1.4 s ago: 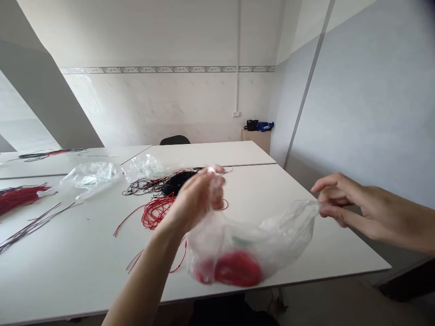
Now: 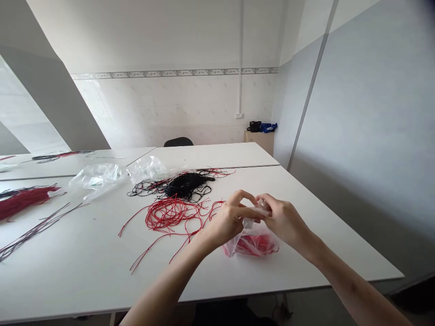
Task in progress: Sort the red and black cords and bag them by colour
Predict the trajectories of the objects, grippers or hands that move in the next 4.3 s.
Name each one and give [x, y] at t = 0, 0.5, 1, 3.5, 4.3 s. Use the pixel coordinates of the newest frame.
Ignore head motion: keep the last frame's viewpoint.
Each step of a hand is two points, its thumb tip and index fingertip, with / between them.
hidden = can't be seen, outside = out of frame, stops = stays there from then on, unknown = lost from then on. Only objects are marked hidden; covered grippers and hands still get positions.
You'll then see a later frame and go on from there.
bundle of red cords: [253, 244] [267, 235] [273, 197] [297, 191] [297, 191]
clear plastic bag with green logo: [251, 237] [263, 229] [276, 197] [296, 187] [296, 187]
clear plastic bag with green print: [149, 168] [149, 168] [149, 168] [260, 209] [247, 205]
left hand: [252, 218]/[267, 220] [237, 226]/[239, 227] [238, 219]/[240, 206] [227, 212]/[223, 198] [227, 205]/[228, 207]
right hand: [261, 211]/[256, 207] [301, 201]/[298, 205] [280, 202]/[273, 195] [281, 189]/[275, 185] [287, 188]/[282, 186]

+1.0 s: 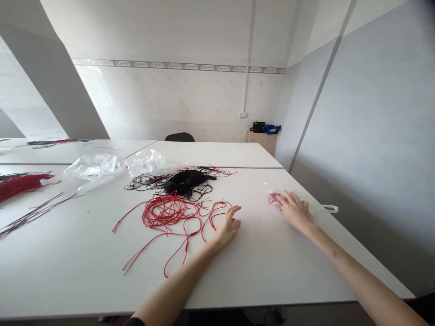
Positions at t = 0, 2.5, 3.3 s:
bundle of red cords: [277, 201] [303, 197] [303, 197]
clear plastic bag with green logo: [280, 201] [303, 192] [303, 192]
clear plastic bag with green print: [148, 162] [280, 219] [261, 213]
left hand: [240, 222]/[243, 209] [230, 215]/[226, 200] [230, 207]/[231, 209]
right hand: [285, 207]/[277, 199] [288, 194]/[282, 190] [294, 193]/[289, 190]

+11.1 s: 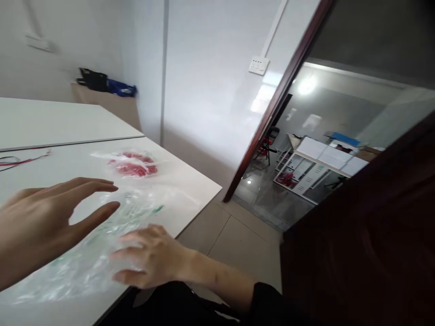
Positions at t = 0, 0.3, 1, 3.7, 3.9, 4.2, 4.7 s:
clear plastic bag with green print: [95, 246] [127, 234] [95, 277] hidden [14, 285] outside outside
right hand: [107, 286]/[109, 260] outside/[97, 291] [112, 241]/[104, 223] unknown

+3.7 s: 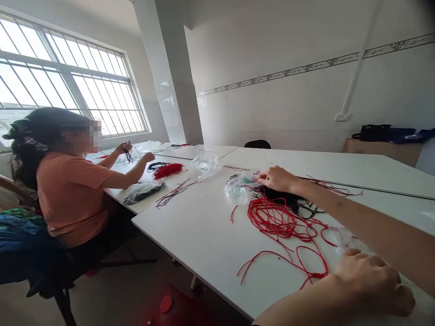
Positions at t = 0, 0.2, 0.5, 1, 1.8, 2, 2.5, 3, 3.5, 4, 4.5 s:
clear plastic bag with green print: hidden [389, 255] [433, 273] outside stops
loose red cord: [264, 188] [281, 163] [288, 155] [371, 208] [376, 232] [371, 224] [368, 217] [373, 217] [423, 179] outside [397, 181]
right hand: [260, 181]/[263, 184] [273, 139]/[272, 143] [307, 124]/[303, 130] [414, 207]/[401, 212] [346, 198]/[342, 203] [370, 190]/[363, 195] [370, 198]/[367, 201] [375, 199]/[372, 205] outside unknown

